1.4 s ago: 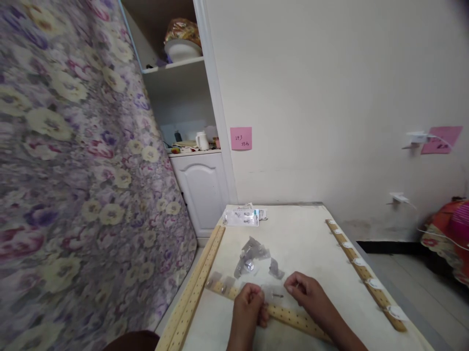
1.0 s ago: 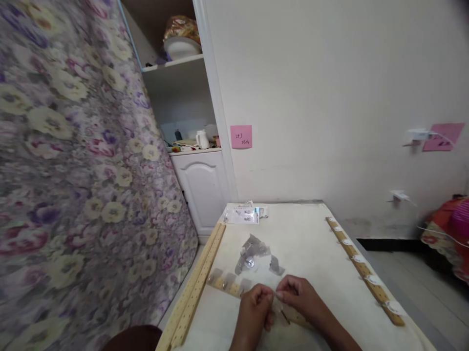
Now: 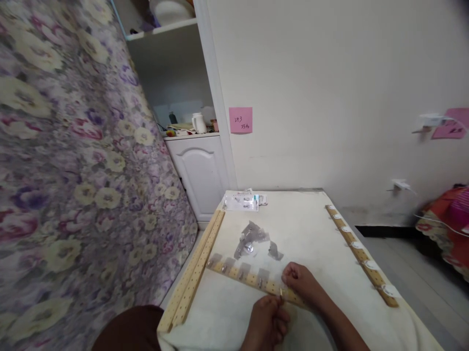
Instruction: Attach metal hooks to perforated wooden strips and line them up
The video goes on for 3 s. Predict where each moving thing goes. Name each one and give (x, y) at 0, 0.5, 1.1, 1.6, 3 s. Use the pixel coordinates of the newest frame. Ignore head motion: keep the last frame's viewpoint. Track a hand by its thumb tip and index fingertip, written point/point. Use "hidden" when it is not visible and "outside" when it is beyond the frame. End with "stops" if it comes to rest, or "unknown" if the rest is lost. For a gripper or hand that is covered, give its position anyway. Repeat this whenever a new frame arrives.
right hand: (285, 279)/(287, 280) (289, 284)/(286, 279) (290, 283)/(286, 280) (290, 283)/(287, 280) (287, 289)/(287, 280)

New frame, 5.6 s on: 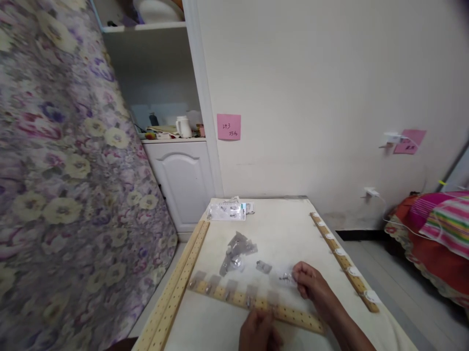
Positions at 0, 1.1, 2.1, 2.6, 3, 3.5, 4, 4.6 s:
metal hook with clear adhesive pad: (286, 278) (291, 303) (301, 318) (300, 313) stops
left hand: (273, 310)/(271, 324) (286, 303)/(284, 313) (299, 323)/(304, 332) (299, 318)/(305, 333) stops
right hand: (294, 274)/(297, 278) (294, 289)/(293, 289) (302, 306)/(301, 303) (303, 304)/(299, 300) (303, 304)/(300, 301) (301, 309)/(298, 300) (301, 308)/(298, 299) (301, 314)/(297, 299)

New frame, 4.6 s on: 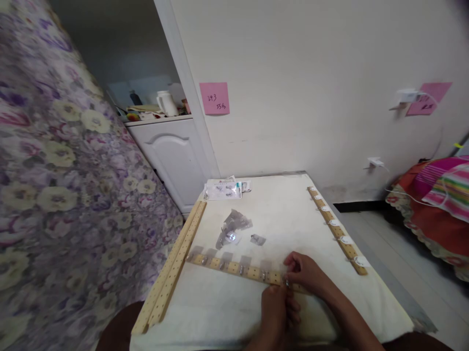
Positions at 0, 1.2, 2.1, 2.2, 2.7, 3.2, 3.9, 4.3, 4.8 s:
metal hook with clear adhesive pad: (258, 239) (258, 239) (258, 237) (262, 235) (292, 258) (308, 269) (309, 286) stops
left hand: (285, 280)/(292, 294) (287, 288)/(287, 294) (248, 235)/(252, 239) (251, 237)/(256, 241) (288, 268)/(290, 272) (304, 286)/(299, 295) (311, 284)/(312, 298) (305, 286)/(310, 296) (305, 289)/(314, 299)
right hand: (289, 278)/(286, 267) (297, 258)/(295, 257) (291, 256)/(291, 256) (289, 254)/(288, 253) (295, 252)/(297, 256) (307, 262)/(310, 264) (308, 276)/(310, 276) stops

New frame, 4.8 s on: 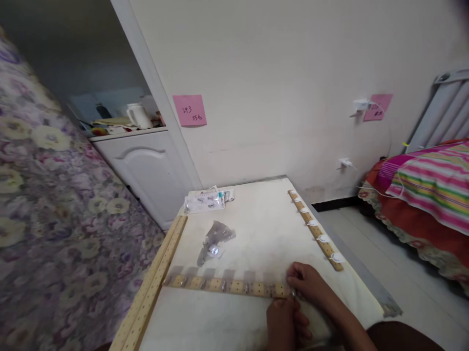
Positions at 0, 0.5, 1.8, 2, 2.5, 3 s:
left hand: (290, 297)/(299, 306) (290, 298)/(298, 305) (290, 298)/(298, 308) (291, 297)/(299, 309) (292, 303)/(300, 311) (270, 335)/outside
right hand: (292, 282)/(291, 281) (292, 287)/(292, 281) (290, 283)/(291, 276) (291, 287)/(290, 278) (291, 289)/(292, 281) (303, 264)/(304, 264)

